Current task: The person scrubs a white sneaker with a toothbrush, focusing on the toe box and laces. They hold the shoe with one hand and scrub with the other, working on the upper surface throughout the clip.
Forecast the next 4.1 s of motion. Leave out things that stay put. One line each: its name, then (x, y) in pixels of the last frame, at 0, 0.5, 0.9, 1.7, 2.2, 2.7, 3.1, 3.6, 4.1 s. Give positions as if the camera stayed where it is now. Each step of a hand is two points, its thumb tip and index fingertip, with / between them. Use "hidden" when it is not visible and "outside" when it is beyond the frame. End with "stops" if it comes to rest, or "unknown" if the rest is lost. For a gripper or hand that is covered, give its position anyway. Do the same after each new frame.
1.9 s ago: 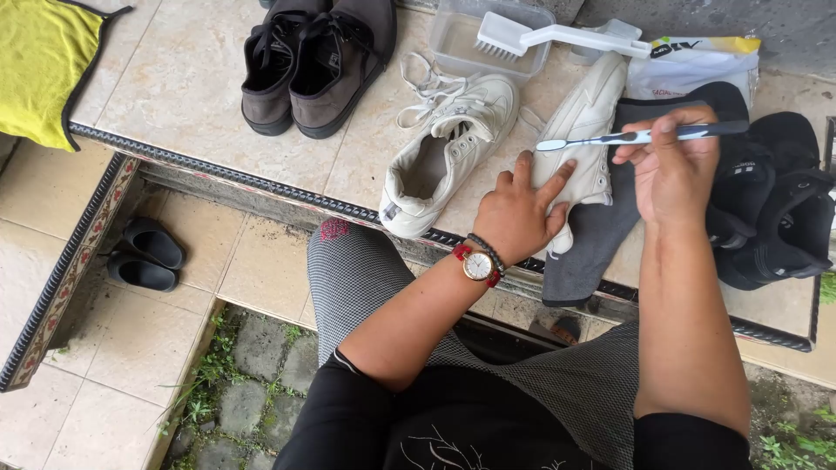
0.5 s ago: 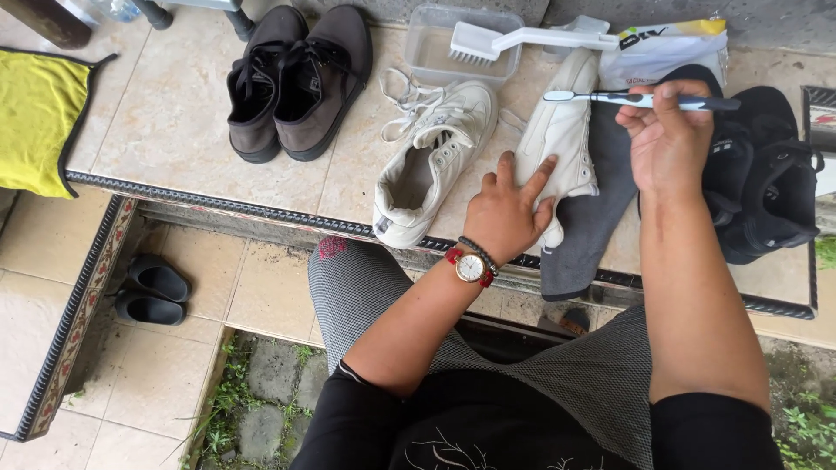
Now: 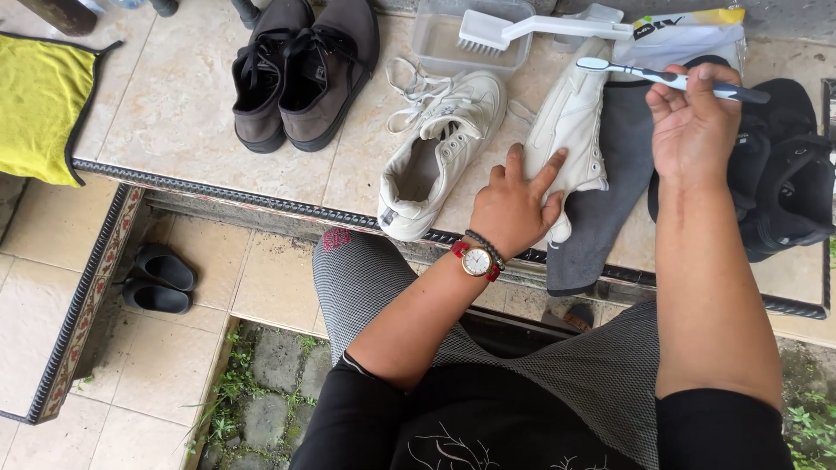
blue and white toothbrush: (669, 78) (667, 82) (676, 74) (619, 129) (678, 52) (699, 13) outside (614, 7) outside
white sneaker: (568, 134) (573, 134) (575, 138) (572, 135) (577, 137) (572, 138) (573, 149) (567, 152) (568, 141)
gray and yellow cloth: (606, 202) (606, 202) (606, 202) (606, 202) (606, 202) (621, 187) (605, 177) (604, 201) (606, 196)
left hand: (562, 194)/(562, 150) (562, 193)/(564, 149) (566, 192)/(567, 150) (559, 196)/(556, 154) (553, 203)/(548, 174) (554, 193)/(541, 171) (554, 196)/(540, 174) stops
right hand: (701, 64)/(701, 74) (693, 65)/(699, 72) (712, 65)/(699, 67) (661, 155)/(657, 141) (664, 101)/(679, 115) (696, 73)/(702, 67) (596, 36)/(619, 37) (566, 56)/(603, 66) (629, 33)/(642, 43)

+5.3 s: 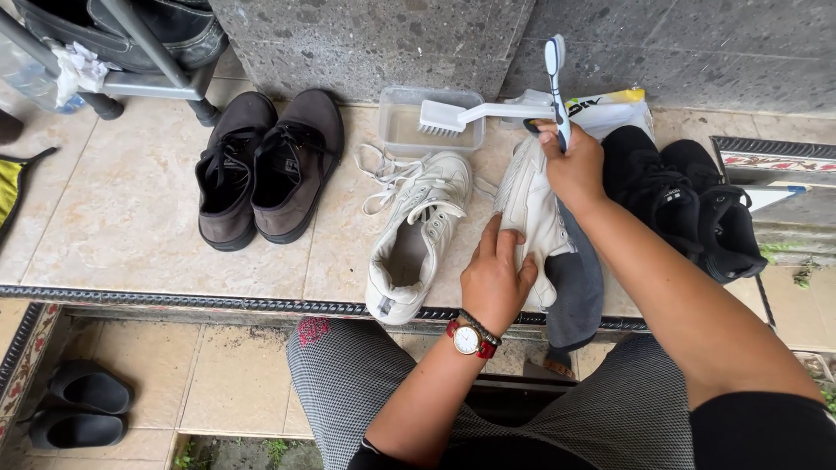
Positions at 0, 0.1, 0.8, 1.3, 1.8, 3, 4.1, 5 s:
blue and white toothbrush: (558, 99) (610, 76) (548, 147) (511, 140) (534, 153) (498, 213) (490, 205) (517, 148)
gray and yellow cloth: (576, 261) (579, 256) (581, 273) (585, 279) (586, 273) (581, 278) (580, 277) (577, 285)
left hand: (529, 258)/(516, 244) (530, 259)/(517, 242) (534, 260)/(518, 225) (534, 260)/(519, 226) (535, 260)/(519, 226) (536, 264)/(511, 239) stops
right hand: (545, 131)/(541, 128) (574, 122)/(568, 118) (538, 169)/(536, 164) (525, 149)/(528, 143) (531, 163)/(538, 160) (521, 227)/(517, 222) (517, 218)/(512, 213) (534, 174)/(539, 170)

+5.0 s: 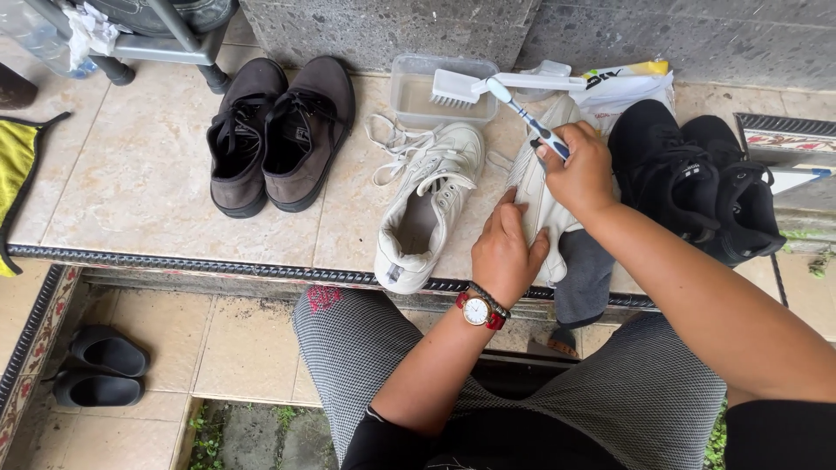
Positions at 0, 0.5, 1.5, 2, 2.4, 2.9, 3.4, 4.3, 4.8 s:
blue and white toothbrush: (528, 119) (552, 86) (514, 136) (506, 170) (509, 168) (517, 170) (529, 93) (540, 164) (611, 136)
white sneaker: (542, 193) (541, 187) (542, 184) (545, 178) (545, 179) (543, 179) (544, 185) (543, 180) (548, 177)
gray and yellow cloth: (584, 255) (587, 238) (586, 242) (586, 244) (585, 244) (585, 248) (591, 235) stops
right hand: (544, 146)/(549, 141) (558, 122)/(560, 119) (541, 162)/(538, 160) (535, 193)/(531, 192) (537, 195)/(534, 193) (542, 193)/(540, 189) (546, 126)/(544, 121) (555, 194)/(557, 191) (591, 181)/(591, 163)

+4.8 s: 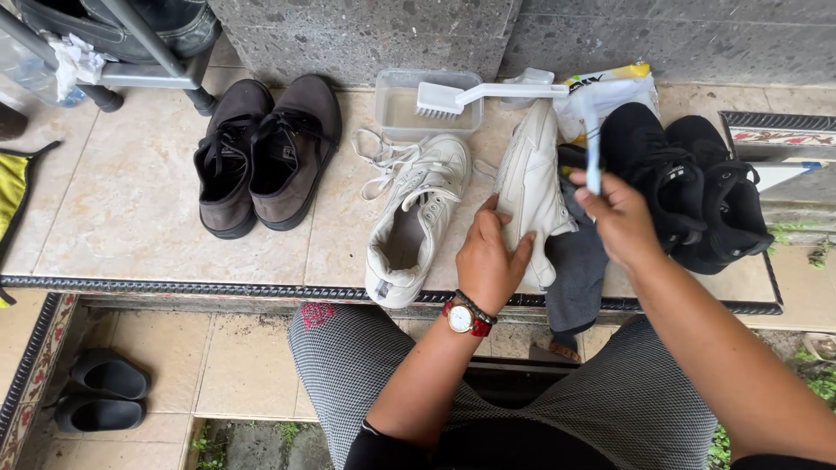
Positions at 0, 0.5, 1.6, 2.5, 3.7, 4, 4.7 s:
blue and white toothbrush: (593, 144) (572, 184) (559, 212) (542, 216) stops
left hand: (531, 239)/(505, 225) (528, 245)/(492, 208) (531, 244)/(492, 220) (530, 245)/(489, 219) (527, 245)/(487, 220) (527, 246)/(486, 222) (530, 245)/(477, 213)
right hand: (576, 188)/(576, 170) (587, 221)/(581, 191) (583, 237)/(576, 212) (567, 241)/(555, 213) (572, 242)/(559, 217) stops

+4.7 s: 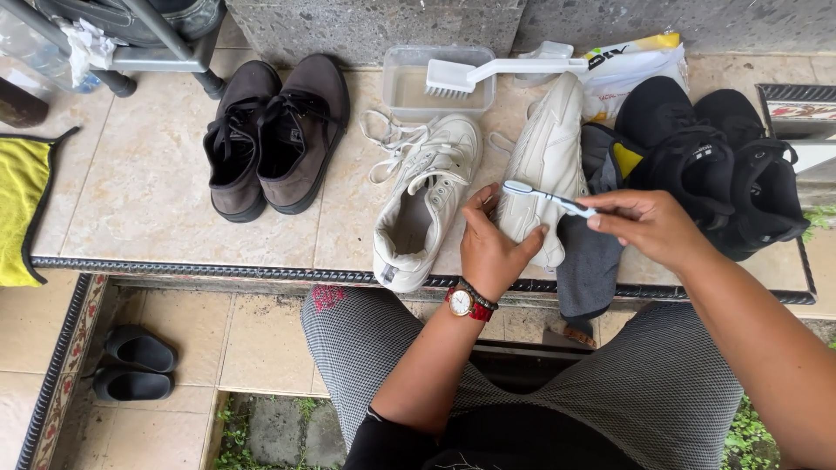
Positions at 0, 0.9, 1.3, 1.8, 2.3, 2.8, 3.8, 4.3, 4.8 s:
blue and white toothbrush: (563, 202) (571, 218) (569, 218) (572, 218) (573, 225) (577, 192) (578, 226) (579, 206) (563, 217)
right hand: (590, 225)/(579, 200) (599, 239)/(584, 214) (599, 240)/(584, 214) (602, 239)/(587, 214) (604, 243)/(588, 218) (604, 212)/(593, 186) (609, 245)/(595, 220) (605, 232)/(596, 207) (590, 243)/(578, 217)

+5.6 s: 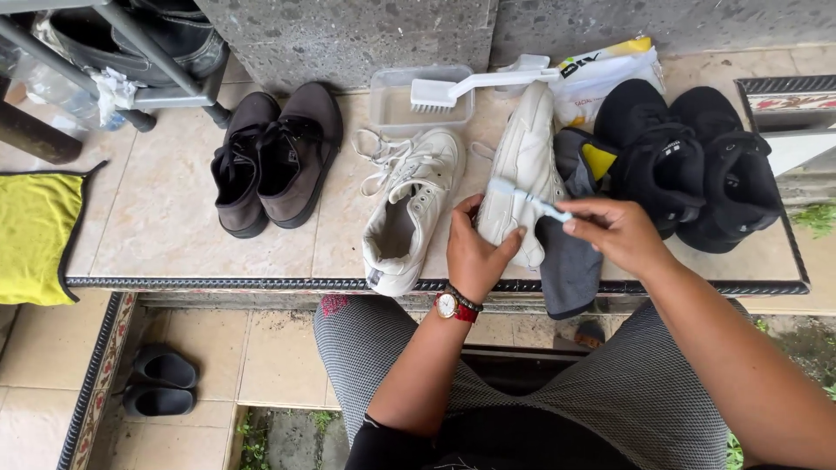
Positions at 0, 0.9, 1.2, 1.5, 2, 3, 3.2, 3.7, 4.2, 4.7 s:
blue and white toothbrush: (542, 206) (604, 197) (691, 266) (779, 335) (553, 194) (547, 200) (564, 187) (561, 203) (550, 192) (544, 201)
right hand: (567, 230)/(564, 205) (637, 234)/(629, 205) unknown

